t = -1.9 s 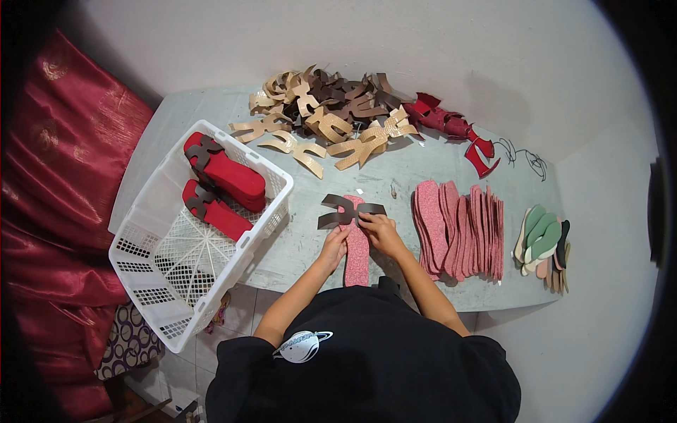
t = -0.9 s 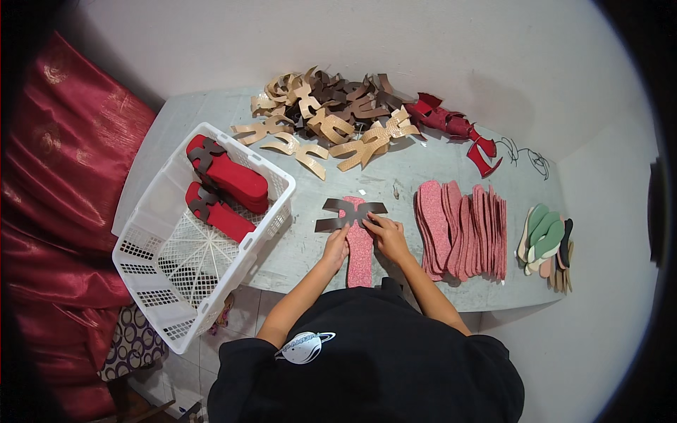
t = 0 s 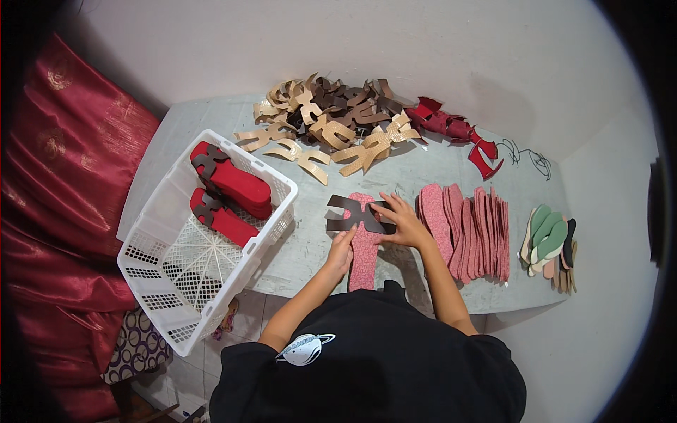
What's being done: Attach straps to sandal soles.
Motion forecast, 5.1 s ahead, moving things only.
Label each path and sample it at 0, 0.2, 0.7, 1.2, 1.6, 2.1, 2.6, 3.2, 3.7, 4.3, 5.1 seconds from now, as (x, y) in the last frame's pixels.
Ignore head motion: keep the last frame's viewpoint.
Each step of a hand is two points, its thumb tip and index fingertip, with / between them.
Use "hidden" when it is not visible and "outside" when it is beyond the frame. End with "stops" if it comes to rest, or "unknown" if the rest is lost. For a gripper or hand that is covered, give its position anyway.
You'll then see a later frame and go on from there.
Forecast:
pink patterned sandal insole: (365, 243) (365, 243) (365, 243) (365, 243) (366, 244) (364, 245) (363, 244) (361, 240) (330, 226) (332, 238) (330, 237)
dark brown H-shaped strap: (362, 216) (361, 216) (362, 217) (362, 218) (364, 221) (362, 221) (358, 222) (357, 214) (352, 237) (350, 233) (348, 233)
left hand: (354, 226)/(359, 226) (354, 227)/(360, 224) (345, 217)/(363, 214) (341, 217)/(365, 218) (349, 219)/(367, 218) (351, 222)/(364, 221) (358, 222)/(364, 221) (360, 217)/(357, 209) (350, 225)/(354, 212) (347, 237)/(355, 224) (347, 241)/(354, 227)
right hand: (379, 241)/(373, 207) (385, 242)/(373, 210) (388, 240)/(372, 212) (390, 241)/(373, 214) (391, 243)/(374, 218) (391, 244)/(373, 219) (387, 244)/(370, 220) (385, 239)/(371, 213) (390, 241)/(382, 220) (392, 256)/(382, 236) (375, 247)/(364, 235)

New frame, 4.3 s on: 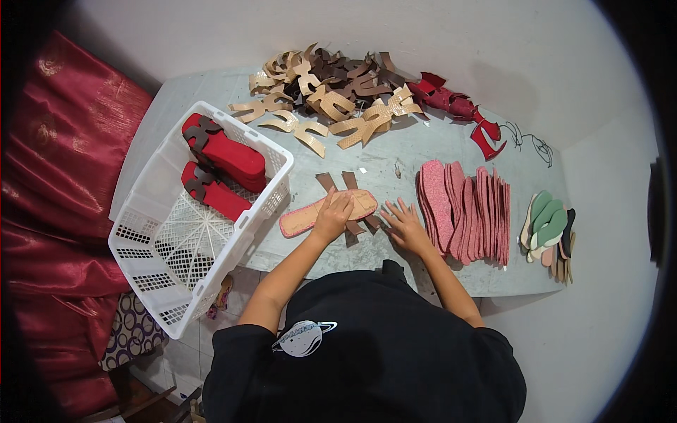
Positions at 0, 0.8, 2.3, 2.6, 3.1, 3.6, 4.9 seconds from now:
left hand: (344, 212)/(353, 199) (344, 216)/(352, 202) (347, 214)/(349, 194) (352, 186)/(336, 171) (353, 188)/(344, 187) stops
right hand: (391, 233)/(380, 212) (373, 223)/(362, 210) (369, 225)/(360, 211) (367, 227)/(359, 212) (367, 230)/(361, 215) (366, 236)/(360, 224) (371, 235)/(363, 223)

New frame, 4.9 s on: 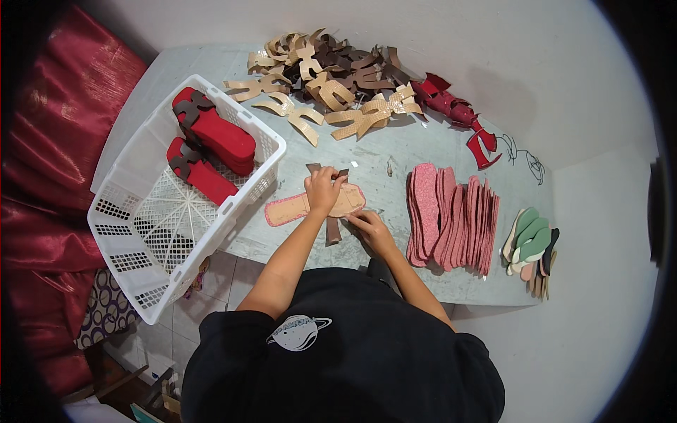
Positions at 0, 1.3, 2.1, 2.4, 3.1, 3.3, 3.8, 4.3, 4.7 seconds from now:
left hand: (345, 178)/(337, 176) (346, 200)/(337, 175) (342, 194)/(335, 175) (346, 200)/(337, 175) stops
right hand: (355, 230)/(349, 217) (354, 214)/(353, 206) (348, 212)/(356, 188) (348, 211)/(371, 172) (343, 215)/(381, 170) (344, 215)/(381, 168) (342, 215)/(381, 169) (342, 216)/(377, 168) (344, 217)/(354, 173)

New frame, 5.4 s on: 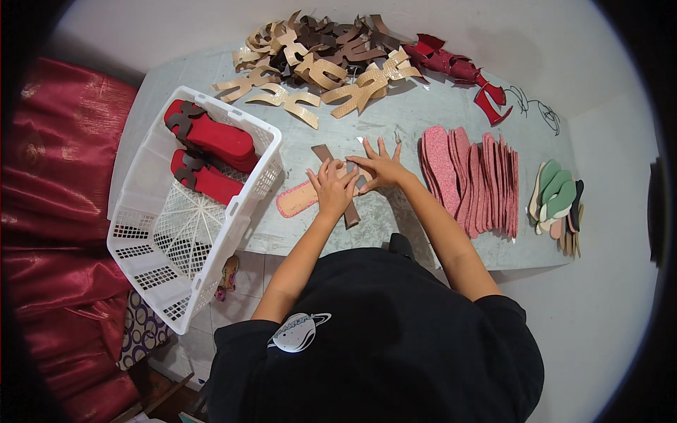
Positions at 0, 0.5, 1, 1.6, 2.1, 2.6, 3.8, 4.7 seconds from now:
left hand: (357, 181)/(356, 172) (360, 185)/(362, 178) (356, 194)/(357, 175) (368, 203)/(356, 176) (367, 202)/(360, 176) (367, 203)/(358, 179) (362, 194)/(358, 180) (337, 193)/(344, 178)
right hand: (362, 197)/(349, 158) (359, 200)/(360, 164) (358, 189)/(361, 163) (361, 191)/(361, 164) (365, 193)/(362, 168) (367, 193)/(363, 173) stops

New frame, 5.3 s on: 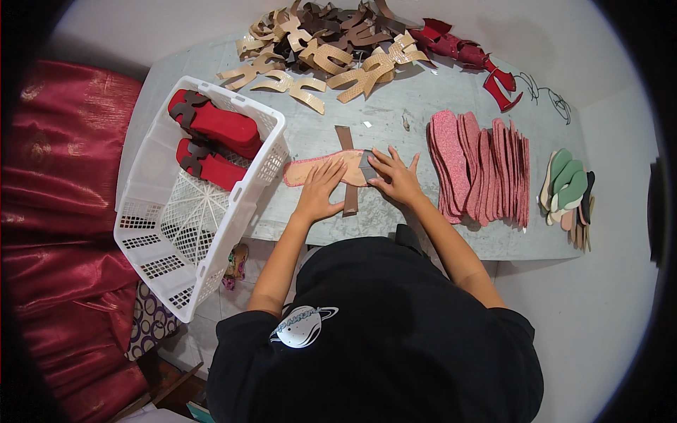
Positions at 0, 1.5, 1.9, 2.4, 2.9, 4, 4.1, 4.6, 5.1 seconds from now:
left hand: (345, 202)/(347, 165) (363, 189)/(364, 158) (361, 190)/(365, 170) (358, 184)/(358, 167) (359, 182)/(358, 163) (362, 182)/(362, 164) (363, 181)/(364, 165) (364, 182)/(364, 165) (361, 176)/(363, 160)

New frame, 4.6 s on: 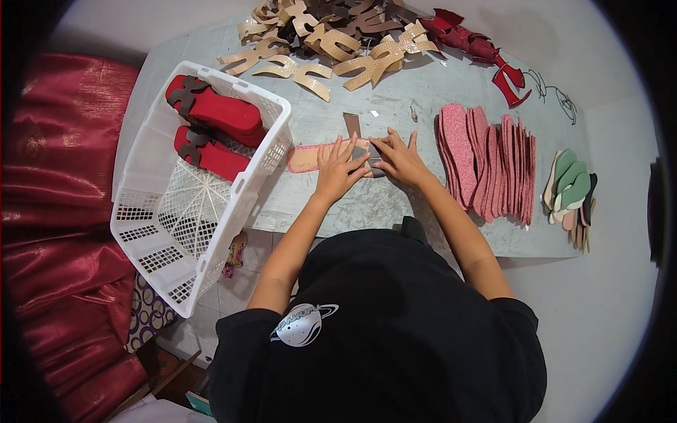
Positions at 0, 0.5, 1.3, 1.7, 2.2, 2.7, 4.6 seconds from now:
left hand: (368, 173)/(369, 155) (365, 166)/(368, 150) (361, 164)/(337, 114) (362, 164)/(340, 115) (361, 163)/(346, 130) (362, 163)/(353, 135) (363, 156)/(358, 138)
right hand: (377, 166)/(372, 139) (376, 165)/(373, 148) stops

